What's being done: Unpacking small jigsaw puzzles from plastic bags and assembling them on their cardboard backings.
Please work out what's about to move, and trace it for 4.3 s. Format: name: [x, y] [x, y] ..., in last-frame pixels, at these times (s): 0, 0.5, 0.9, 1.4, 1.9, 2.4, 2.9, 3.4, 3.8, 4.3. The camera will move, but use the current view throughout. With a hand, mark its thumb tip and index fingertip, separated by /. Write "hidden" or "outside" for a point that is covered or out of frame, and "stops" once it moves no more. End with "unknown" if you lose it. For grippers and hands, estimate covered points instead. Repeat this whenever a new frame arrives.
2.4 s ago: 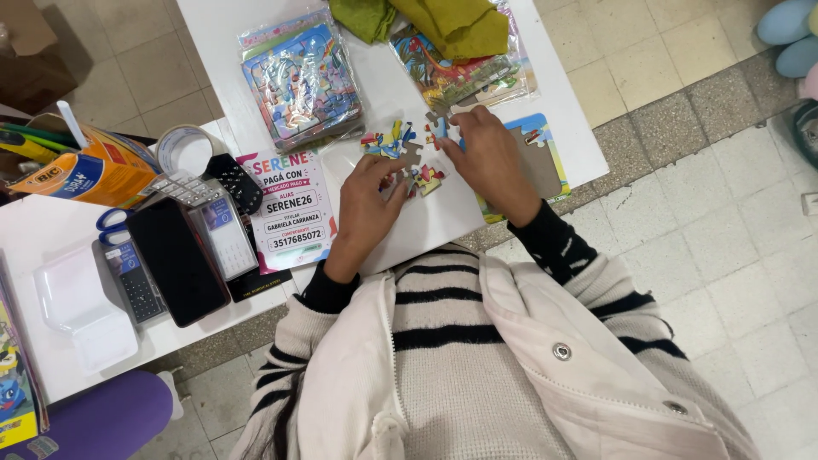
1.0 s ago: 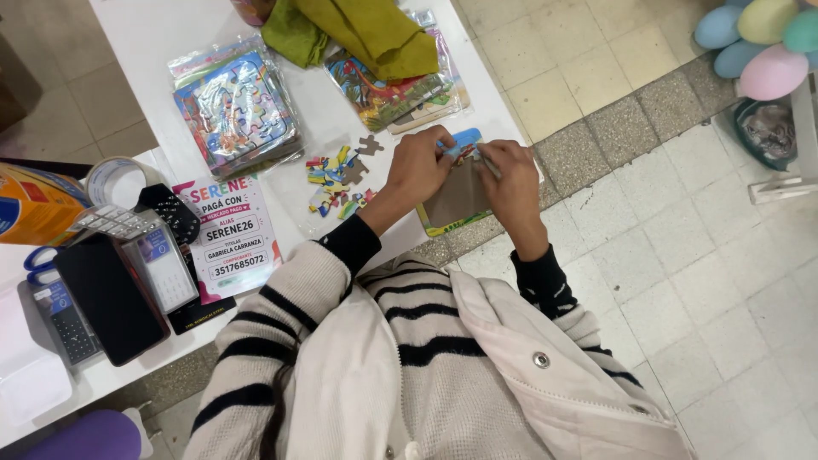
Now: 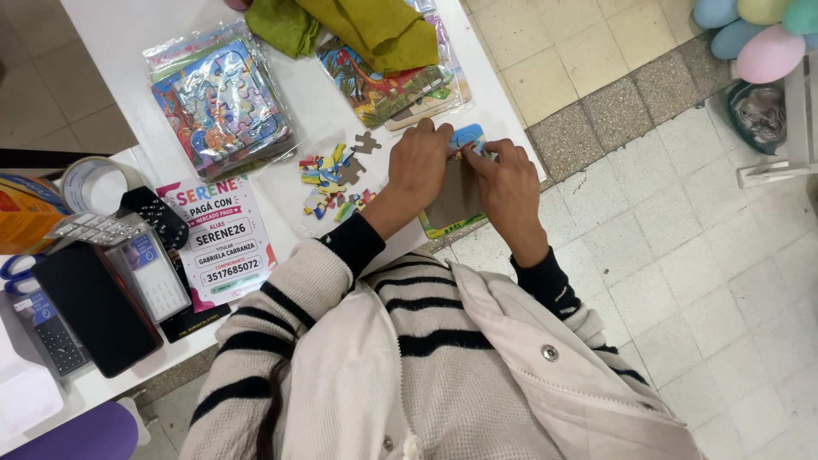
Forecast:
left hand: [444, 151]/[442, 142] [436, 159]/[440, 155] [449, 165]/[448, 150] [414, 203]/[428, 167] [363, 213]/[365, 194] [411, 226]/[411, 214] [400, 205]/[402, 193] [365, 201]/[371, 181] [346, 203]/[346, 190] [378, 236]/[378, 223]
right hand: [476, 166]/[466, 149] [478, 169]/[472, 156] [471, 169]/[465, 155] [487, 201]/[496, 161] [469, 231]/[475, 180] [494, 175]/[493, 151] [489, 172]/[480, 156] [489, 179]/[481, 156] [421, 217]/[414, 195] [392, 230]/[384, 214]

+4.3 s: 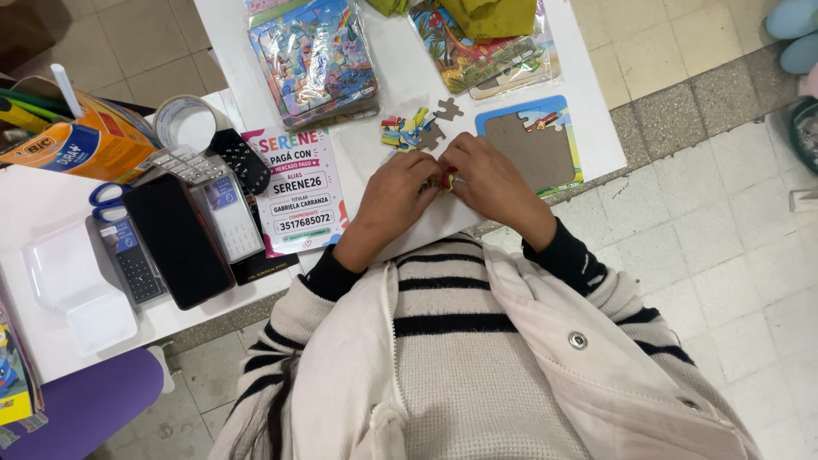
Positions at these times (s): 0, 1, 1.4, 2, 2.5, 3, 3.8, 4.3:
pale blue puzzle piece: [449, 110] [449, 110] [449, 110] [449, 110] [449, 110] [450, 113] [433, 161] [430, 163]
blue patterned puzzle piece: [431, 137] [427, 145] [415, 178] [422, 173] [412, 170] [409, 158] hidden hidden
green multicolored puzzle piece: [423, 179] [414, 189] [397, 190] hidden hidden [396, 190] hidden hidden
left hand: [437, 189]/[439, 174] [420, 203]/[417, 179] [404, 202]/[395, 180] [417, 168]/[418, 155] [409, 168]/[410, 147] [396, 156]/[402, 134] [427, 173]/[428, 139] [423, 166]/[419, 162]
right hand: [450, 185]/[445, 167] [438, 159]/[434, 129] [419, 193]/[423, 169] [444, 187]/[444, 181] [437, 165]/[446, 141] [459, 127]/[460, 110] [441, 168]/[448, 167] [440, 163]/[438, 149]

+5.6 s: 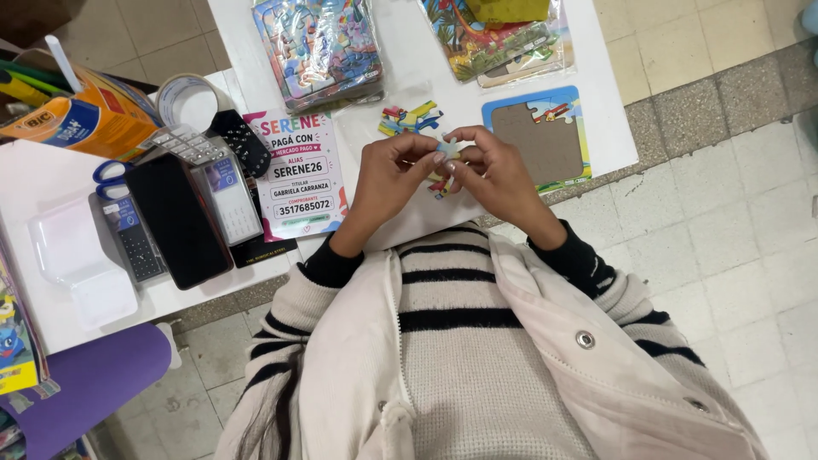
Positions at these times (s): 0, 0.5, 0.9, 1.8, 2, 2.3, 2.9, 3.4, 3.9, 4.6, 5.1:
pale blue puzzle piece: [451, 149] [523, 112] [539, 96] [530, 112] [528, 116] [524, 122] stops
left hand: [438, 157]/[440, 150] [508, 118]/[514, 104] [519, 105]/[518, 97] [515, 127]/[515, 107] [508, 120]/[517, 98] [474, 136]/[506, 100] [407, 155]/[418, 139] [403, 197]/[396, 178] [416, 201]/[399, 183] [406, 167]/[403, 151] [406, 209]/[400, 191]
right hand: [451, 162]/[452, 142] [577, 122]/[565, 99] [552, 130]/[545, 108] [551, 134]/[543, 106] [551, 133]/[543, 102] [574, 130]/[566, 93] [446, 188]/[447, 165] [439, 189]/[448, 168] [444, 188]/[443, 172] [456, 179]/[448, 156] [473, 171]/[470, 144]

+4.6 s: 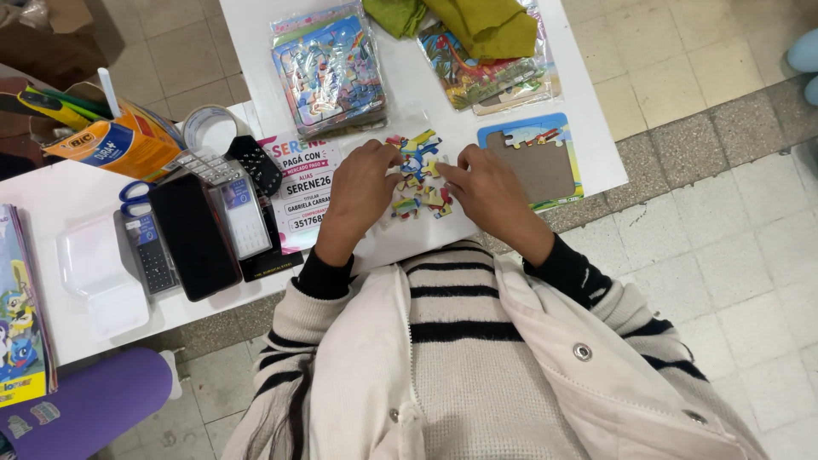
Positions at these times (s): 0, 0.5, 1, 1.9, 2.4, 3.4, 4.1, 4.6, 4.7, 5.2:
green multicolored puzzle piece: [406, 207] [404, 202] [391, 215] stops
yellow, green and blue puzzle piece: hidden hidden hidden hidden hidden [452, 163] [440, 155] [445, 155] [447, 156] [494, 169]
left hand: [401, 179]/[397, 164] [401, 218]/[395, 201] [410, 176]/[398, 132] [391, 174]/[383, 166] [390, 197]/[377, 173] [439, 164]/[432, 155] [430, 153]/[431, 146] [434, 155]/[434, 149] [437, 155]/[437, 149] [454, 172]/[453, 166]
right hand: [448, 189]/[439, 167] [462, 180]/[459, 155] [442, 205]/[446, 192] [424, 171]/[432, 163] [423, 179]/[423, 158] [463, 166]/[461, 154] [531, 139]/[532, 123] [488, 168]/[481, 141] [479, 170]/[476, 142] [500, 169]/[481, 151]

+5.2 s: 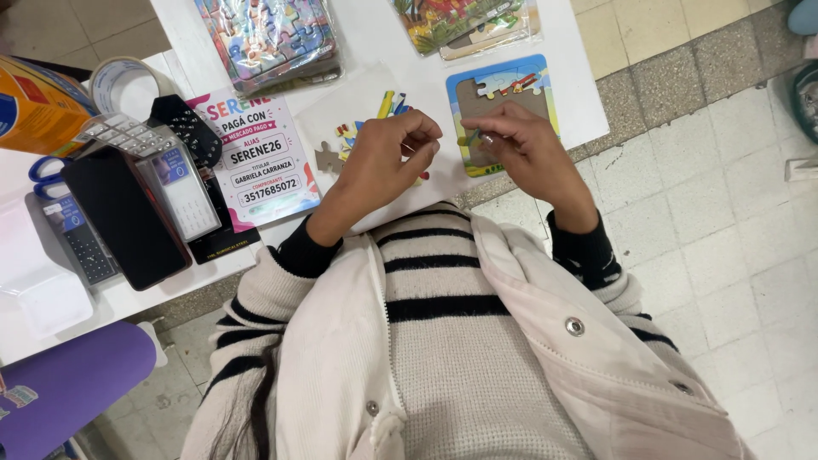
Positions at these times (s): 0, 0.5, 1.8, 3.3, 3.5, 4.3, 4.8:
red and yellow puzzle piece: [411, 183] [411, 183] [411, 183] [411, 183] [415, 180] [420, 128] [420, 128]
green multicolored puzzle piece: [362, 203] [362, 203] [362, 203] [362, 203] [362, 203] [367, 190] [387, 159]
left hand: [435, 146]/[434, 138] [453, 191]/[462, 176] [454, 189]/[469, 163] [361, 188]/[355, 170] [367, 215]/[358, 193] [369, 210]/[357, 181] [381, 164]/[382, 155]
right hand: [487, 140]/[466, 120] [507, 149]/[471, 133] [497, 147]/[496, 140] [419, 148]/[436, 123] [414, 183]/[419, 159] [398, 190]/[395, 174] [399, 167]/[387, 147]

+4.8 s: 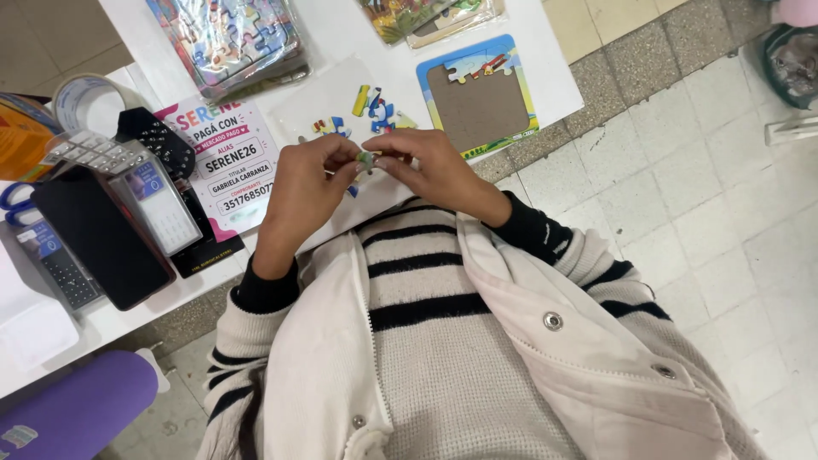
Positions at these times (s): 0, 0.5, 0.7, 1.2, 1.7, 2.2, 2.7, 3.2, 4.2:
green multicolored puzzle piece: [366, 160] [392, 157] stops
yellow, green and blue puzzle piece: hidden hidden hidden hidden [375, 157] [522, 95] [517, 118] stops
left hand: [360, 166]/[360, 156] [316, 155]/[316, 137] [344, 176]/[337, 154] [353, 197]/[347, 173] [366, 161]/[356, 158] [449, 174]/[465, 151] [458, 175]/[475, 150] stops
right hand: [378, 167]/[364, 148] [394, 156]/[376, 127] [379, 146]/[370, 120] [371, 173]/[371, 153] [381, 167]/[379, 151] [530, 93]/[513, 82] [515, 113]/[507, 106] [514, 118]/[505, 104] [521, 120]/[525, 108]

